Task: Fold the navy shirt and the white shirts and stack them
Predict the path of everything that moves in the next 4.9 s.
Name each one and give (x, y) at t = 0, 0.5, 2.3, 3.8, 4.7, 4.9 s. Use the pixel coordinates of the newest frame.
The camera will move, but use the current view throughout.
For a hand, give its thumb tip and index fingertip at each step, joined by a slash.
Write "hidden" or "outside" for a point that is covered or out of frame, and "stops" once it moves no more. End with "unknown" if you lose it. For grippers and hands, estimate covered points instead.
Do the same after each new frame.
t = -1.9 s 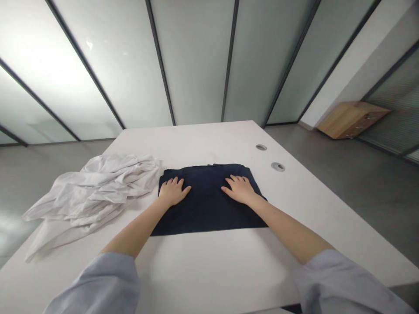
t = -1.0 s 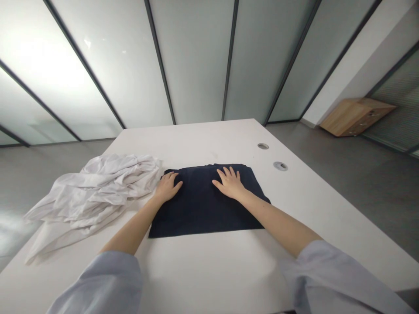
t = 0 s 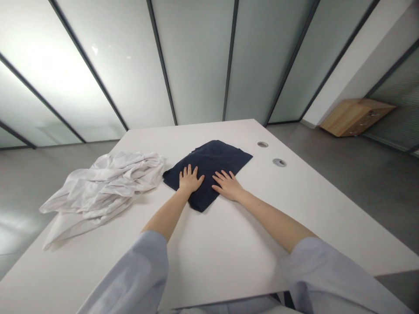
navy shirt: (209, 169) (212, 177) (212, 182) (208, 167) (209, 171) (208, 171)
left hand: (204, 176)/(197, 168) (216, 193)/(208, 182) (194, 174)/(196, 164) (184, 181)/(185, 171) (184, 172)/(184, 170) (181, 169)/(181, 168)
right hand: (212, 187)/(211, 178) (232, 168)/(230, 168) (239, 171)/(233, 161) (232, 176)/(228, 174) (236, 168)/(233, 171) (236, 166)/(234, 170)

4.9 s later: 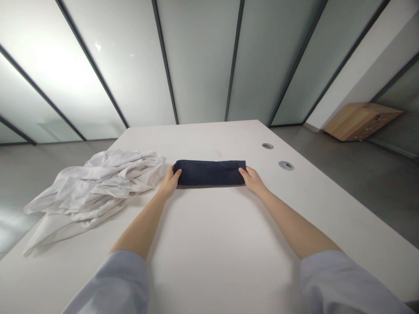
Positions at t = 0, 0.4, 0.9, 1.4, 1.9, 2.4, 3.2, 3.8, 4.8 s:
navy shirt: (209, 173) (209, 175) (209, 176) (208, 173) (207, 171) (251, 159) (289, 157) stops
left hand: (180, 169)/(180, 168) (178, 172)/(177, 168) (197, 180)/(194, 168) (183, 178)/(179, 165) (181, 178)/(179, 168) (181, 178)/(179, 170) (180, 178)/(179, 173) (182, 179)/(182, 174) (182, 179)/(182, 174)
right hand: (239, 168)/(237, 172) (236, 168)/(239, 175) (223, 182)/(222, 172) (221, 184)/(225, 175) (204, 186)/(202, 172) (244, 166)/(247, 158) (278, 158)/(283, 154) (228, 175)/(226, 170) (230, 174)/(229, 170)

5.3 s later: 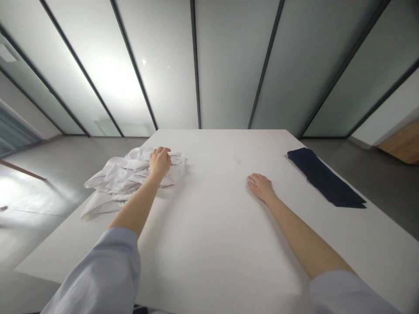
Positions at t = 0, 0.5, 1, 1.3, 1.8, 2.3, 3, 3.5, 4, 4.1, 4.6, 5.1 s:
white button-up shirt: (152, 166) (155, 162) (236, 158) (232, 167) (232, 167) (225, 176) (230, 187) (227, 183) (229, 192) (230, 196) (225, 197) (238, 197)
left hand: (167, 155)/(170, 152) (148, 148)/(149, 148) (222, 157)/(224, 148) (218, 185)/(214, 173) (206, 178)/(209, 171) (220, 184)/(215, 169) (219, 179)/(215, 179) (212, 180)/(211, 171) (220, 185)/(218, 178) (220, 186)/(218, 174) (199, 168)/(190, 157) (188, 161)/(183, 156)
right hand: (249, 182)/(247, 178) (249, 182)/(247, 178) (267, 175)/(267, 172) (264, 175)/(264, 173) (254, 182)/(255, 176) (230, 190)/(224, 184) (240, 184)/(239, 182) (236, 187)/(242, 190) (245, 181)/(250, 181) (246, 178)/(251, 186) (243, 184)/(245, 176) (274, 165)/(273, 166)

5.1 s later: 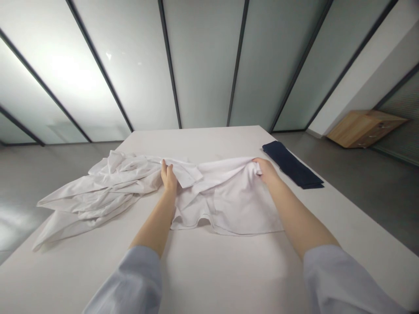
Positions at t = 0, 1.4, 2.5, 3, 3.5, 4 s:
white button-up shirt: (223, 194) (229, 177) (225, 186) (222, 192) (220, 183) (217, 187)
left hand: (169, 164)/(164, 159) (214, 193)/(220, 192) (191, 170)/(193, 168) (209, 181)/(207, 176) (210, 180)/(211, 179) (209, 185)/(201, 175)
right hand: (252, 159)/(251, 160) (266, 149)/(263, 146) (279, 149)/(271, 150) (237, 160)/(234, 156) (242, 167)/(238, 164) (225, 169)/(225, 163)

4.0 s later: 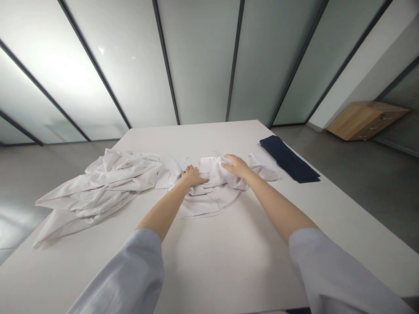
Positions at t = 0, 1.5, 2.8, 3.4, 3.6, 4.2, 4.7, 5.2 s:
white button-up shirt: (215, 183) (212, 178) (217, 181) (218, 179) (216, 182) (219, 198) (217, 196) (215, 197)
left hand: (207, 181)/(198, 171) (199, 169)/(195, 163) (202, 166)/(195, 166) (199, 188)/(195, 174) (202, 195)/(197, 180) (200, 173)/(195, 163) (200, 178)/(188, 165) (202, 181)/(197, 166)
right hand: (222, 165)/(222, 159) (221, 172)/(221, 169) (225, 205)/(229, 197) (242, 167)/(245, 162) (233, 174)/(233, 167) (241, 177)/(240, 170) (230, 169)/(232, 161) (230, 174)/(231, 167)

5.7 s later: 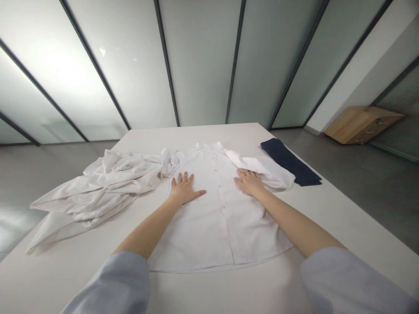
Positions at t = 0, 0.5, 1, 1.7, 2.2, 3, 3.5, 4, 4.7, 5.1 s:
left hand: (205, 191)/(193, 175) (203, 179)/(196, 170) (202, 180)/(195, 171) (203, 181)/(199, 174) (218, 187)/(211, 190) (174, 205)/(176, 202) (189, 193)/(190, 188) (208, 219)/(208, 198) (190, 206)/(191, 204) (194, 180)/(193, 172)
right hand: (236, 178)/(237, 170) (247, 173)/(243, 167) (270, 165)/(273, 164) (236, 173)/(234, 170) (232, 182)/(230, 176) (244, 171)/(241, 166) (243, 166)/(239, 162) (243, 169)/(239, 170) (251, 168)/(247, 171) (248, 169)/(246, 166)

